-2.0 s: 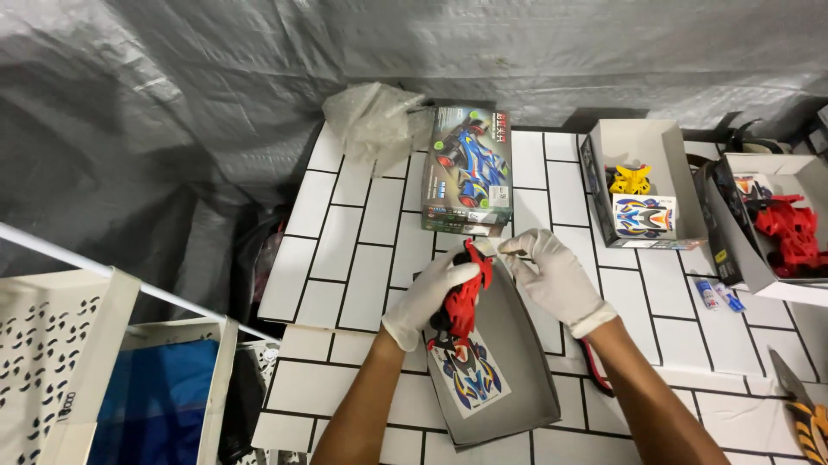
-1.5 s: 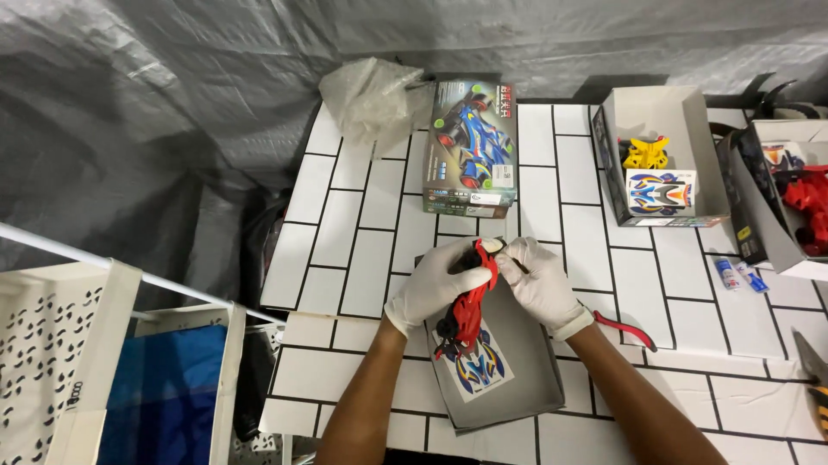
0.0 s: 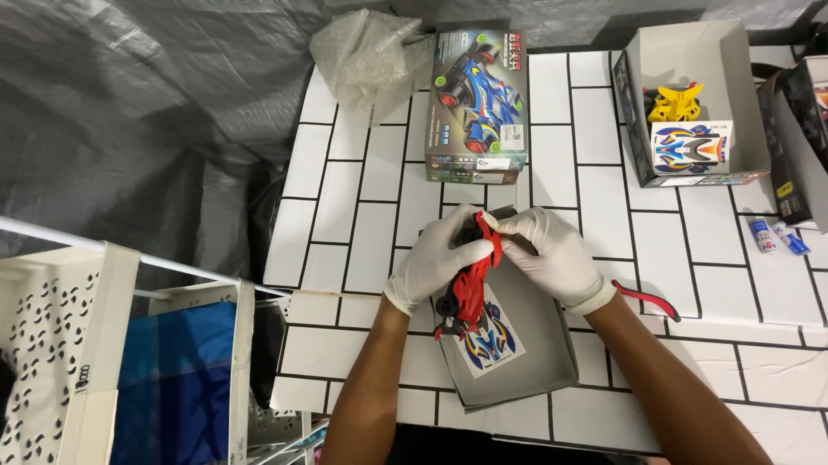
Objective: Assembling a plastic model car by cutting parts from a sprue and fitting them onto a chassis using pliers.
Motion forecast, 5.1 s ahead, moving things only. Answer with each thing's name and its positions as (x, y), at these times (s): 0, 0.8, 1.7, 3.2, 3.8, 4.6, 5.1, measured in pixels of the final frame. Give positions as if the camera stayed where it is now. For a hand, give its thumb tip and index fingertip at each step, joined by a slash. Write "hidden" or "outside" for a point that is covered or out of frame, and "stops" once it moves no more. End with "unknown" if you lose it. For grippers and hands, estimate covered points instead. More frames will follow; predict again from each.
red car body shell: (474, 275) (468, 275) (491, 286) (462, 245) (450, 227) (450, 228) (450, 220)
black car chassis: (452, 294) (443, 290) (476, 293) (451, 255) (443, 246) (444, 247) (441, 232)
small screwdriver: (517, 240) (514, 246) (528, 236) (523, 234) (515, 260) stops
left hand: (493, 244)/(494, 224) (488, 236)/(496, 224) (518, 264)/(505, 247) (463, 209)/(456, 166) (429, 193)/(423, 165) (437, 195)/(422, 163) (461, 206)/(414, 164)
right hand: (497, 238)/(499, 231) (499, 240)/(500, 236) (510, 222)/(509, 239) (499, 231)/(498, 231) (484, 259)/(498, 258) (487, 274)/(490, 255) (483, 266)/(494, 273)

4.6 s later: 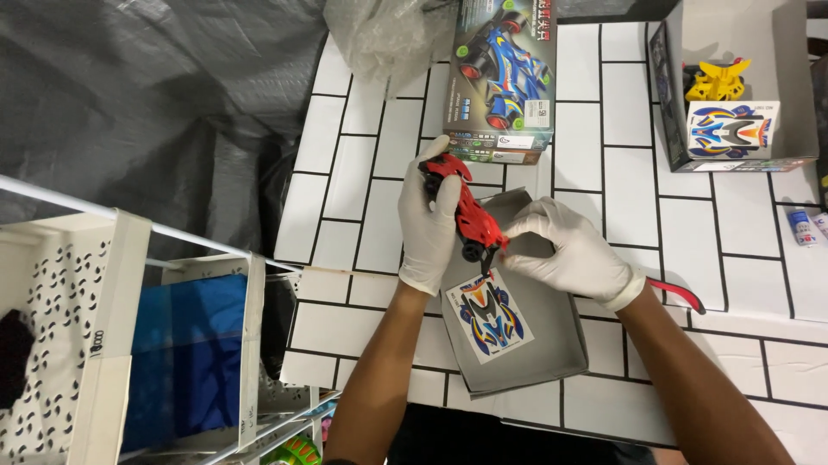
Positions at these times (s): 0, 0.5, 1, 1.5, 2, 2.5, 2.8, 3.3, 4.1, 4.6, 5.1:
red car body shell: (468, 207) (468, 198) (462, 197) (454, 195) (456, 195) (467, 193) (475, 194) (476, 192) (481, 195) (468, 186) (475, 195)
black car chassis: (461, 226) (458, 211) (454, 207) (449, 208) (451, 210) (460, 214) (467, 215) (468, 215) (473, 218) (464, 217) (468, 225)
small screwdriver: (525, 248) (533, 249) (531, 245) (526, 242) (531, 240) (533, 227) (539, 226) (540, 223) (546, 218) (535, 219) (562, 197)
left hand: (456, 170)/(441, 136) (480, 183)/(433, 137) (474, 187)/(415, 146) (456, 178)/(401, 142) (451, 175)/(410, 141) (450, 169)/(427, 142) (461, 178)/(425, 145) (471, 184)/(426, 142) (480, 193)/(433, 140) (464, 181)/(418, 143) (482, 191)/(429, 135)
right hand: (503, 257)/(508, 237) (499, 248)/(511, 255) (504, 240)/(513, 249) (503, 245)/(501, 239) (506, 242)/(506, 241) (505, 229)/(517, 216) (510, 225)/(523, 214) (516, 215)/(524, 219) (517, 216)/(524, 214) (512, 217)/(520, 210) (551, 202)/(547, 186)

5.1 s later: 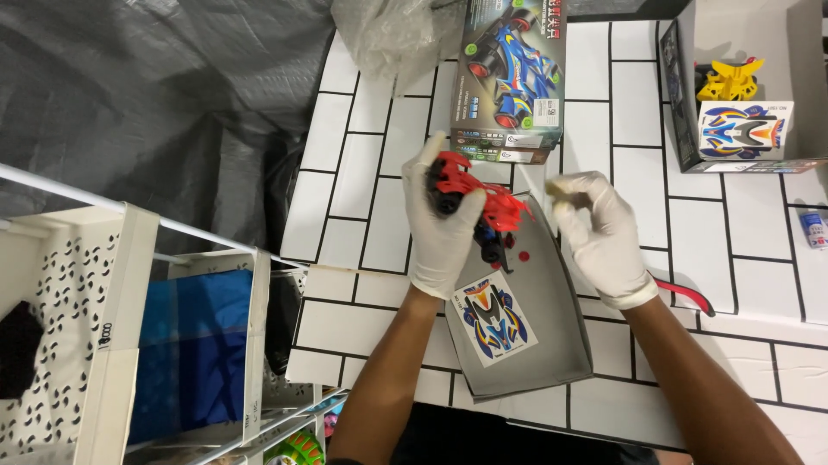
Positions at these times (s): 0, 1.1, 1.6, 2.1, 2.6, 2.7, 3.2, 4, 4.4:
red car body shell: (481, 194) (502, 206) (503, 210) (515, 178) (526, 167) (516, 172) (500, 185) stops
black car chassis: (475, 225) (487, 227) (491, 225) (477, 215) (490, 225) (491, 227) (482, 229) (480, 232) (484, 223)
small screwdriver: (569, 198) hidden hidden hidden hidden hidden (540, 222) (541, 228) (543, 228)
left hand: (489, 190)/(437, 133) (513, 216)/(457, 143) (522, 209)/(463, 147) (478, 180)/(466, 137) (515, 201)/(470, 138) (528, 207)/(501, 154) (517, 200)/(504, 167) (518, 196)/(508, 173) (519, 197)/(504, 165)
right hand: (558, 202)/(555, 186) (519, 229)/(530, 218) (518, 238)/(528, 221) (538, 211)/(547, 199) (540, 201)/(565, 192) (529, 210)/(556, 197) (515, 220)/(521, 212) (520, 223)/(521, 222) (525, 221)/(526, 223)

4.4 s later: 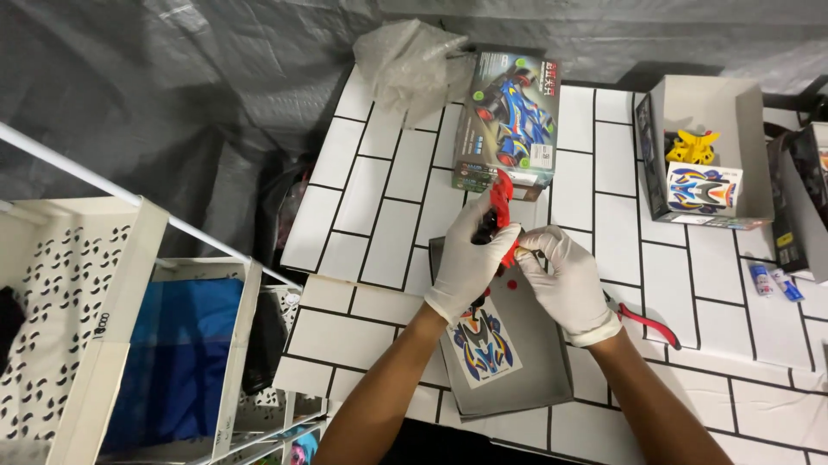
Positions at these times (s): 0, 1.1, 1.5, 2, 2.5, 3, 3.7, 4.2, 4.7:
red car body shell: (502, 213) (500, 213) (509, 214) (464, 191) (471, 234) (497, 263) (532, 313) (536, 313) (538, 331)
black car chassis: (483, 245) (483, 247) (488, 250) (452, 241) (455, 281) (464, 292) (485, 326) (490, 325) (487, 335)
small screwdriver: (534, 256) (531, 256) (536, 261) (560, 278) hidden hidden hidden hidden hidden
left hand: (517, 225)/(505, 196) (513, 224)/(507, 206) (520, 235)/(515, 210) (484, 215)/(476, 184) (503, 238)/(491, 221) (504, 274)/(497, 235) (524, 333)/(536, 272) (515, 329)/(534, 278) (523, 348)/(546, 304)
right hand: (518, 248)/(520, 250) (519, 249)/(522, 251) (523, 258)/(524, 259) (541, 281)/(541, 277) (521, 302)/(533, 295) (514, 312)/(519, 265) (554, 281)/(541, 285) (559, 300)/(543, 286) (560, 319)/(552, 306)

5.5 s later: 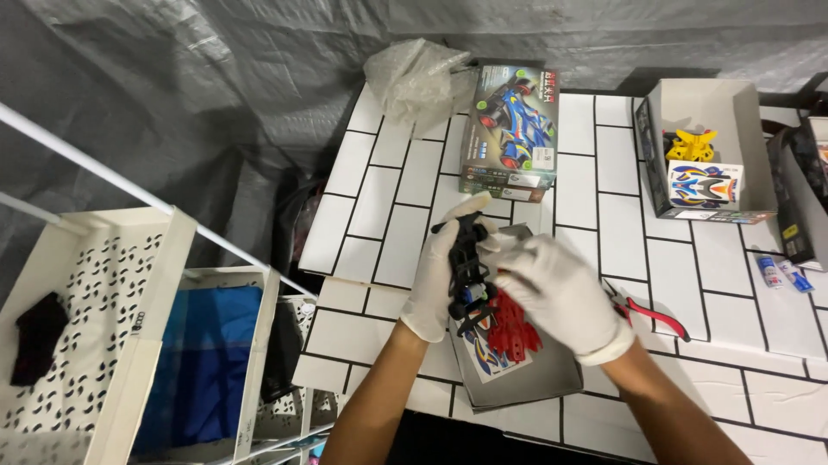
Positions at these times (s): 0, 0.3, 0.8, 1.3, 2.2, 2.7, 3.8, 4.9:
black car chassis: (467, 271) (472, 268) (470, 271) (475, 275) (463, 273) (459, 261) (492, 262) (498, 250)
small silver and blue motor: (475, 293) hidden hidden hidden (472, 296) (476, 284) (506, 289) (523, 262)
left hand: (464, 215)/(485, 200) (467, 224)/(489, 210) (465, 212)/(493, 225) (479, 223)/(496, 229) (441, 228)/(468, 203) (424, 219)/(450, 203) (500, 250)/(497, 243) (515, 261)/(514, 257)
right hand: (490, 276)/(491, 259) (472, 272)/(476, 264) (472, 263)/(485, 274) (487, 278)/(495, 281) (540, 294)/(521, 277) (467, 315)/(490, 245) (510, 278)/(523, 255) (505, 287)/(535, 238)

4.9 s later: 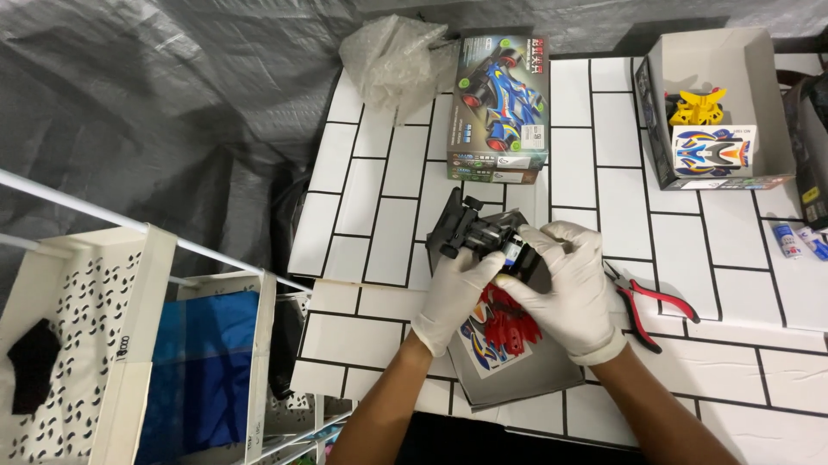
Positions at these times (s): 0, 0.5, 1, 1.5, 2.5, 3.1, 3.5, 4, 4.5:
black car chassis: (485, 240) (489, 243) (493, 246) (490, 242) (492, 238) (505, 248) (482, 241) stops
red-handled pliers: (630, 289) (630, 289) (630, 289) (630, 289) (630, 289) (630, 289) (629, 292) (608, 290) (550, 266)
small silver and blue motor: (512, 252) (516, 250) (520, 253) (523, 256) (520, 257) (514, 255) (490, 239) (491, 241) (496, 246)
left hand: (504, 252)/(504, 246) (501, 264)/(504, 262) (504, 258)/(504, 249) (506, 254)/(508, 247) (486, 245)/(476, 226) (519, 265)/(511, 252) (491, 250)/(491, 241) (492, 245)/(493, 241) (496, 250)/(498, 245)
right hand: (495, 280)/(523, 226) (497, 275)/(527, 223) (499, 264)/(532, 230) (496, 274)/(541, 248) (522, 252)/(532, 241) (511, 262)/(525, 238) (613, 339)/(640, 276) (609, 308)/(604, 282) (549, 285)/(545, 252)

